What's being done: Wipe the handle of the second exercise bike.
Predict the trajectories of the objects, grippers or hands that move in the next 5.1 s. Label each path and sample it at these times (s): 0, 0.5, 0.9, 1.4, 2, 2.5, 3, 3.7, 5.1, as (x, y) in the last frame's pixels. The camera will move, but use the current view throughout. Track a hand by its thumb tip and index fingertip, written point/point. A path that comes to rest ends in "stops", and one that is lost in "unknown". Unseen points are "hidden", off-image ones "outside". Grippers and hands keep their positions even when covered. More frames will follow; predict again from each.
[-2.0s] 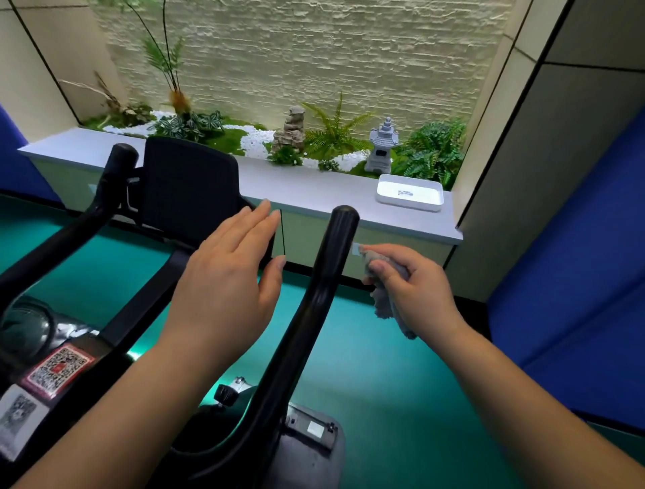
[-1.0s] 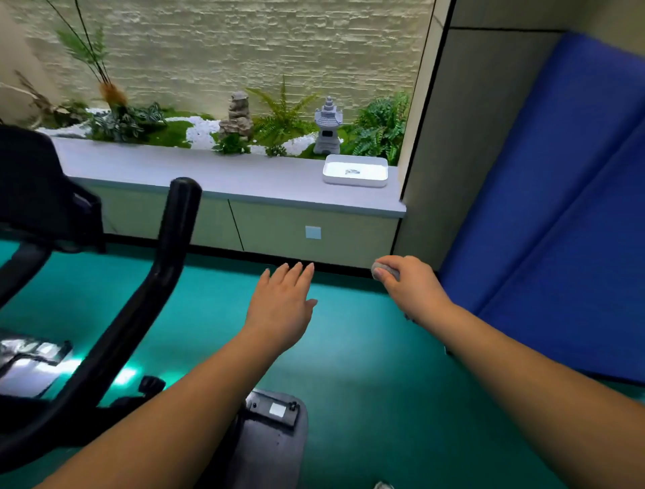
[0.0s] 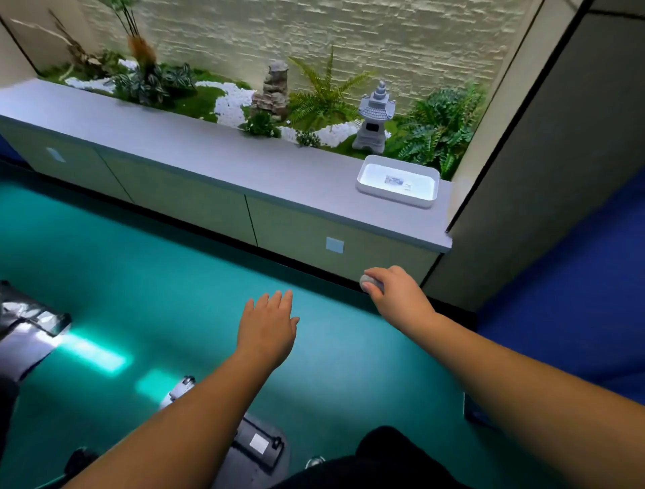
small grey cleaning cloth: (371, 282) (298, 215) (262, 196) (191, 180) (115, 168) (45, 193) outside outside outside
left hand: (297, 313)/(288, 286) (248, 267)/(235, 249) (230, 245)/(213, 235) (173, 225)/(154, 219) (108, 206)/(84, 209) (59, 230)/(28, 242) outside outside outside
right hand: (366, 282)/(363, 280) (293, 217)/(295, 221) (258, 194)/(258, 197) (186, 178)/(186, 182) (111, 168)/(116, 173) (43, 193)/(54, 193) outside outside outside

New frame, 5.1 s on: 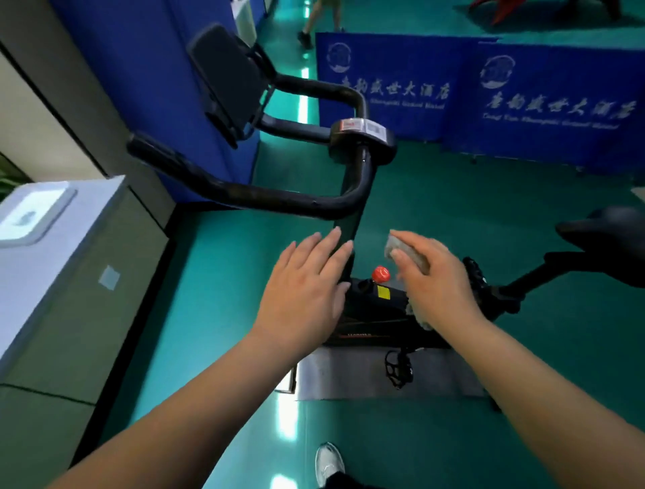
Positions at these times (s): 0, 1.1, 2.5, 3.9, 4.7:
small grey cleaning cloth: (407, 258) (180, 161) (199, 159) (191, 156) (265, 187)
left hand: (344, 285)/(344, 245) (133, 160)/(123, 137) (141, 147)/(120, 133) (129, 171)/(118, 134) (178, 203)/(184, 176)
right hand: (395, 249)/(389, 230) (188, 172)/(159, 144) (198, 157)/(180, 158) (185, 168)/(172, 154) (258, 200)/(255, 189)

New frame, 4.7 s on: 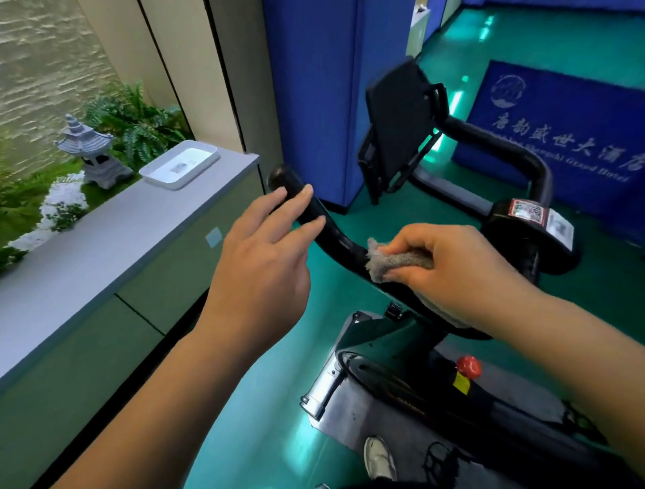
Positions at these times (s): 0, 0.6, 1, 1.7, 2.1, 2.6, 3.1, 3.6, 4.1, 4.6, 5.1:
small grey cleaning cloth: (393, 263) (396, 266) (448, 299) (455, 309) (479, 315) (536, 279) (537, 258) (536, 260) (521, 250) (521, 250) (492, 269)
left hand: (295, 251)/(312, 220) (318, 274)/(337, 247) (335, 272)/(346, 247) (386, 301)/(391, 276) (417, 315)/(419, 289) (462, 305)/(452, 291) (464, 301)/(448, 292) (458, 299)/(447, 293) (459, 296)/(448, 293) (460, 301)/(447, 293) (459, 308)/(446, 292)
right hand: (379, 274)/(381, 261) (386, 276)/(383, 262) (437, 312)/(428, 290) (454, 320)/(435, 299) (477, 330)/(458, 306) (524, 288)/(515, 267) (528, 263)/(523, 242) (535, 266)/(529, 246) (525, 255)/(514, 244) (520, 253)/(512, 255) (494, 272)/(485, 274)

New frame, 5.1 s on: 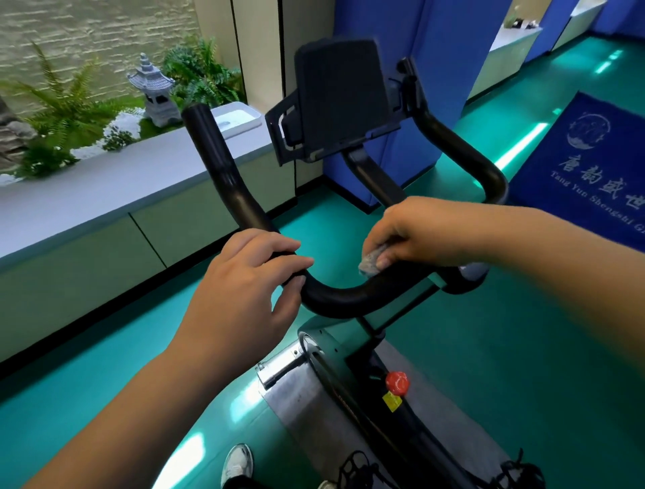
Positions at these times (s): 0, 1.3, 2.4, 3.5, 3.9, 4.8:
small grey cleaning cloth: (375, 262) (359, 268) (324, 263) (264, 197) (259, 191) (257, 175)
left hand: (298, 274)/(306, 262) (286, 277)/(295, 254) (265, 238)/(253, 210) (224, 185)/(197, 102) stops
right hand: (376, 265)/(366, 265) (342, 289)/(342, 277) (284, 241)/(302, 240) (241, 165)/(231, 162) (234, 157)/(226, 160) (235, 144)/(217, 142)

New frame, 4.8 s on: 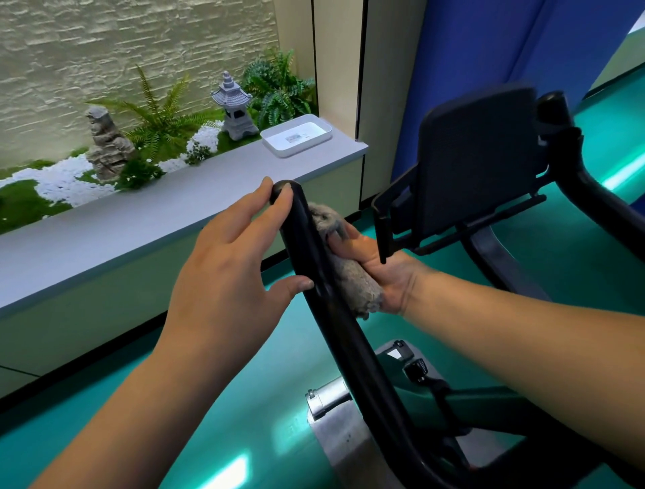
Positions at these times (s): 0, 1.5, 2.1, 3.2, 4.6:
small grey cleaning cloth: (346, 264) (319, 306) (313, 297) (278, 240) (309, 311)
left hand: (305, 285)/(286, 187) (248, 255)/(279, 181) (272, 303)/(282, 302) (268, 220)/(253, 194) (293, 287)/(286, 265)
right hand: (324, 235)/(299, 214) (315, 308)/(299, 302) (292, 304)/(276, 258) (323, 257)/(301, 199) (350, 273)/(313, 233)

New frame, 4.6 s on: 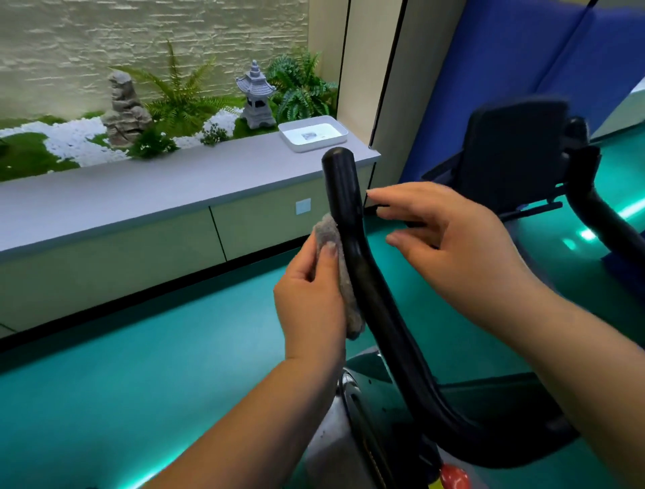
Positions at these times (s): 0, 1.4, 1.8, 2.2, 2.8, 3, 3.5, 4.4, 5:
small grey cleaning cloth: (340, 272) (440, 380) (451, 385) (462, 414) (502, 432) (515, 427) outside outside (590, 479)
left hand: (329, 248)/(324, 228) (444, 377)/(445, 347) (446, 405)/(444, 365) (448, 436)/(481, 399) (501, 442)/(525, 411) (585, 433)/(579, 401) (422, 472)/(430, 441) (462, 459)/(447, 434) (583, 431)/(573, 417)
right hand: (389, 238)/(365, 194) (495, 314)/(468, 273) (531, 357)/(506, 342) (573, 350)/(546, 339) (572, 334)/(543, 330) stops

